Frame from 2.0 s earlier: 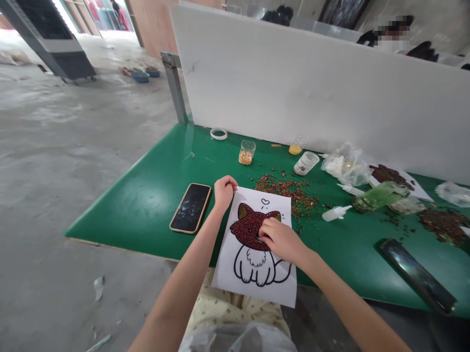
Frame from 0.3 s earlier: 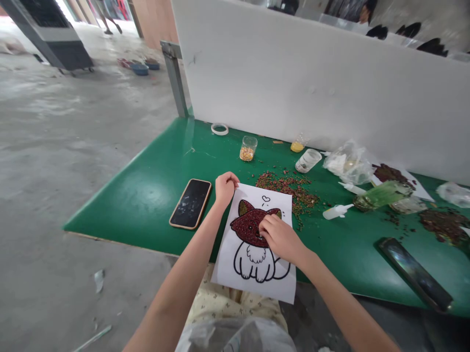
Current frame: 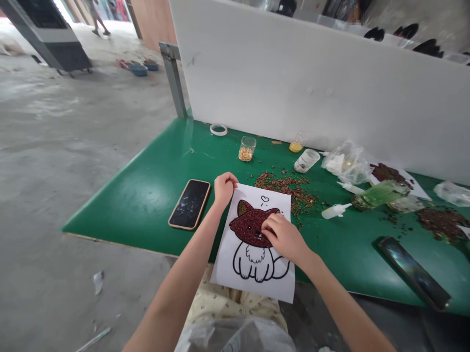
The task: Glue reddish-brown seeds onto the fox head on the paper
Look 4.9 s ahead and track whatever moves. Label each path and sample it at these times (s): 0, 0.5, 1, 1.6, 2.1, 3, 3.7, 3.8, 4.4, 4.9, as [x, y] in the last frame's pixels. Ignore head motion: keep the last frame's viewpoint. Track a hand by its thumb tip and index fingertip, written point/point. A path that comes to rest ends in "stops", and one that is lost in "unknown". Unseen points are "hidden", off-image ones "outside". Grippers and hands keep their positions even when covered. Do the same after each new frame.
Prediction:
left hand: [230, 186]/[237, 184] [230, 185]/[237, 184] [230, 185]/[237, 184] [230, 185]/[237, 183] [230, 185]/[237, 183] [230, 186]/[237, 184] [230, 186]/[237, 184] [230, 186]/[236, 183] [242, 189]/[249, 186] [260, 192]/[268, 191]
right hand: [265, 229]/[264, 233] [260, 231]/[259, 236] [260, 232]/[260, 236] [262, 230]/[261, 235] [262, 229]/[262, 233] [307, 211]/[300, 209] [298, 210]/[293, 210] [305, 205]/[296, 201] [285, 183]/[277, 172] [293, 182]/[269, 174]

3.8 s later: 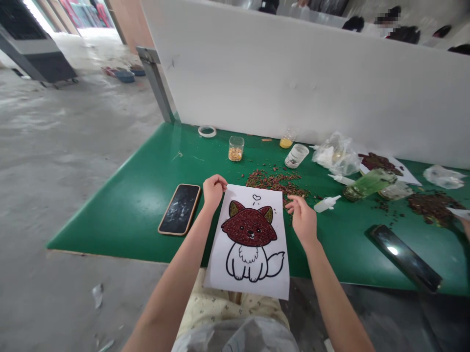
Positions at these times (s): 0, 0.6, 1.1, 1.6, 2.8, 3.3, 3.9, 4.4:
left hand: [220, 188]/[226, 185] [231, 191]/[239, 187] [249, 192]/[257, 191] [250, 191]/[252, 194] [247, 193]/[248, 199] [255, 198]/[256, 203] [254, 199]/[255, 200] [242, 186]/[244, 189]
right hand: [295, 202]/[287, 198] [272, 181]/[266, 171] [280, 180]/[257, 174] [267, 187]/[251, 176] [269, 186]/[245, 184] [267, 188]/[243, 186] [264, 190]/[241, 188] [275, 182]/[258, 184]

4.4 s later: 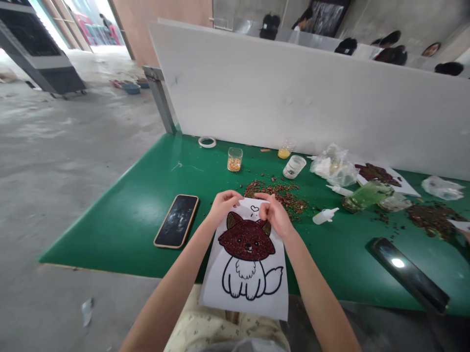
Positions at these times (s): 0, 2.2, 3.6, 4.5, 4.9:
left hand: [240, 198]/[242, 201] [228, 192]/[231, 200] stops
right hand: [273, 194]/[256, 196] [256, 246]/[251, 249] [259, 253]/[250, 250] [256, 258]/[247, 244] [251, 271]/[247, 245]

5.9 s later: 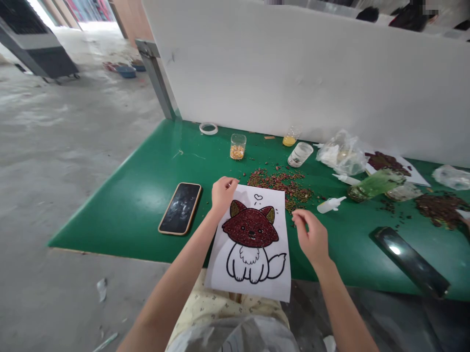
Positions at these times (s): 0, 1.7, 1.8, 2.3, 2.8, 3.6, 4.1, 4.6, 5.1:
small white glue bottle: [330, 204] [330, 204] [331, 202] [275, 212] [263, 207] [260, 222] [261, 223] [262, 224] [257, 218]
left hand: [235, 181]/[239, 185] [232, 174]/[229, 188] [228, 174]/[228, 187] [243, 191]/[251, 187] [262, 216]/[264, 211] [266, 229]/[258, 225] [267, 227]/[258, 226] [267, 226]/[261, 226] [263, 215]/[258, 215]
right hand: [296, 217]/[291, 216] [320, 205]/[327, 200] [321, 202]/[324, 199] [265, 215]/[270, 211] [259, 213]/[256, 195] [254, 238]/[252, 219] [255, 235]/[254, 220] [256, 235]/[255, 220] [272, 220]/[261, 208]

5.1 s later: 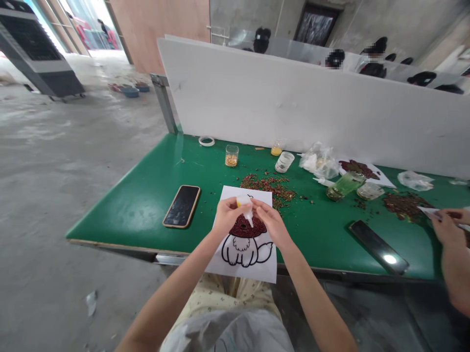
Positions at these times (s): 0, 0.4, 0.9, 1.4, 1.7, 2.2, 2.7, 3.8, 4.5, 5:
small white glue bottle: [246, 208] [243, 207] [255, 219] [259, 212] [254, 212] [250, 216] [251, 215] [251, 217] [253, 213] [253, 211]
left hand: [251, 206]/[247, 208] [243, 197]/[241, 203] [261, 223]/[262, 222] [262, 225]/[260, 213] [259, 221]/[261, 208] [253, 221]/[256, 214] [254, 219]/[256, 215] [253, 219]/[256, 215] [258, 216]/[261, 211] [256, 219]/[260, 210]
right hand: [257, 208]/[249, 201] [258, 221]/[248, 227] [263, 208]/[250, 204] [255, 214]/[254, 205] [249, 223]/[248, 196] [243, 226]/[243, 204] [244, 223]/[244, 204] [244, 222]/[243, 206] [256, 211]/[250, 200] [250, 223]/[249, 201]

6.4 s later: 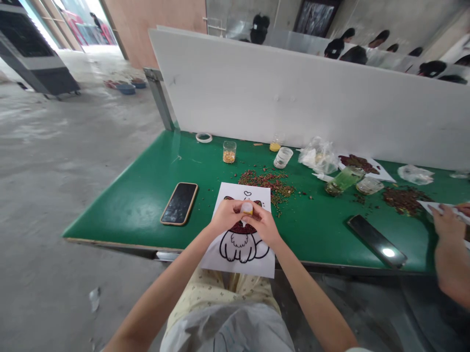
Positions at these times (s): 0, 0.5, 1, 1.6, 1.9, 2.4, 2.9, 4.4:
left hand: [244, 215]/[251, 213] [244, 215]/[251, 211] [244, 214]/[251, 213] [255, 216]/[255, 212] [257, 217]/[256, 204] [250, 217]/[251, 193] [251, 218]/[248, 193] [246, 214]/[255, 203]
right hand: [243, 218]/[242, 203] [243, 217]/[241, 205] [245, 217]/[242, 207] [252, 211]/[245, 200] [250, 210]/[248, 200] [247, 210]/[247, 193] [243, 213]/[241, 199] [243, 218]/[242, 211]

